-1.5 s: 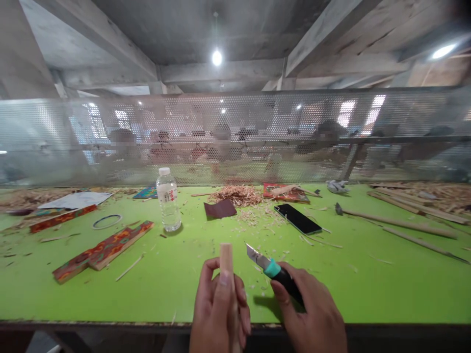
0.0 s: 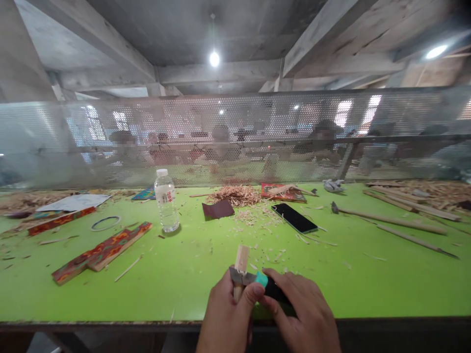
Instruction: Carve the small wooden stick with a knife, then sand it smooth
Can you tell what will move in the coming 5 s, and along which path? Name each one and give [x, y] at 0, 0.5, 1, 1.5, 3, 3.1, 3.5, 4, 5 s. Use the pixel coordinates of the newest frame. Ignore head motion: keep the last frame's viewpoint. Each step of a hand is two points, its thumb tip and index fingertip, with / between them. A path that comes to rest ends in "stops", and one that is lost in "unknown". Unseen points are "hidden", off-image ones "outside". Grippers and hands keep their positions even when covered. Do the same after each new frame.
black and teal utility knife: [266, 283] [269, 272] [267, 285] [268, 280] [268, 275] [268, 275] [268, 274] [267, 273] [271, 277]
left hand: [259, 278]/[254, 291] [259, 274]/[257, 283] [262, 281]/[256, 262] [259, 271]/[252, 264] unknown
right hand: [264, 299]/[266, 274] [265, 284]/[270, 265] [263, 298]/[266, 275] [265, 291]/[268, 270] [266, 287]/[270, 268] [266, 287]/[270, 269] [266, 287]/[269, 268] [266, 287]/[269, 268] [273, 290]/[271, 280]

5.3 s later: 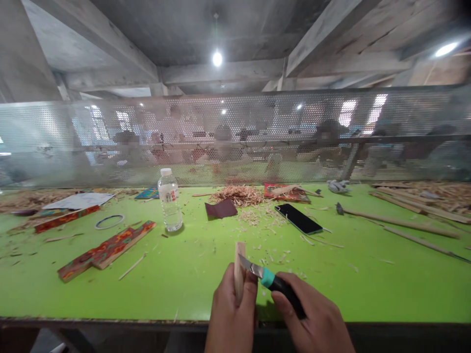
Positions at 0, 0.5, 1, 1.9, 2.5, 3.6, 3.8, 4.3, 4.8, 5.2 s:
small pale wooden stick: [239, 277] [241, 278] [243, 279] [243, 280] [246, 282] [248, 282] [247, 281] [245, 279] [237, 277] [243, 279]
black and teal utility knife: [272, 281] [270, 283] [269, 287] [269, 287] [277, 278] [278, 276] [276, 275] [270, 263] [256, 255] [263, 259]
left hand: [257, 268]/[256, 271] [257, 269]/[256, 274] [256, 277]/[257, 280] [257, 276]/[258, 282] [265, 281]/[264, 278] [269, 274]/[263, 298] [265, 272]/[263, 293] [262, 265]/[261, 287] [254, 268]/[254, 279] [260, 270]/[257, 278]
right hand: [276, 295]/[274, 282] [275, 297]/[274, 285] [272, 299]/[274, 285] [272, 300]/[274, 286] [275, 290]/[277, 282] [273, 290]/[278, 279] [271, 290]/[277, 278] [268, 276]/[275, 267] [255, 265]/[259, 272] [263, 269]/[264, 274]

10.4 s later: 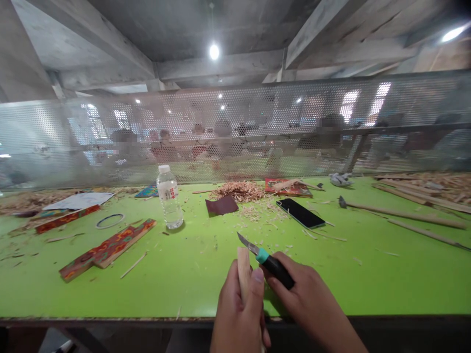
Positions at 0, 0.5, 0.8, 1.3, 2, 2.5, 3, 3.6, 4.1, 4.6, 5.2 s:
left hand: [263, 266]/[258, 269] [265, 267]/[257, 266] [264, 267]/[256, 266] [265, 268]/[255, 264] [265, 268]/[255, 262] [265, 267]/[257, 264] [263, 267]/[262, 274] [268, 269]/[266, 279] [269, 270]/[267, 284] stops

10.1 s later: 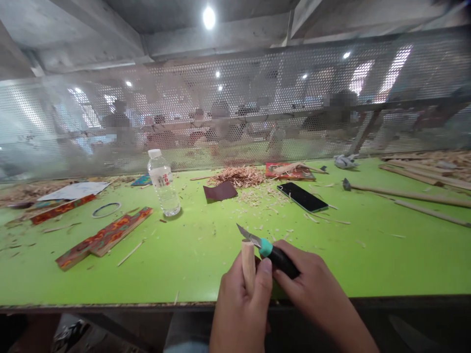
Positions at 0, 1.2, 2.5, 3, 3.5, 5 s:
small pale wooden stick: [249, 274] [250, 275] [258, 277] [235, 274] [241, 268] [246, 266]
left hand: [269, 259]/[268, 270] [268, 260]/[267, 276] [279, 273]/[280, 288] [249, 247]/[254, 263] [265, 251]/[250, 244] [258, 258]/[257, 276]

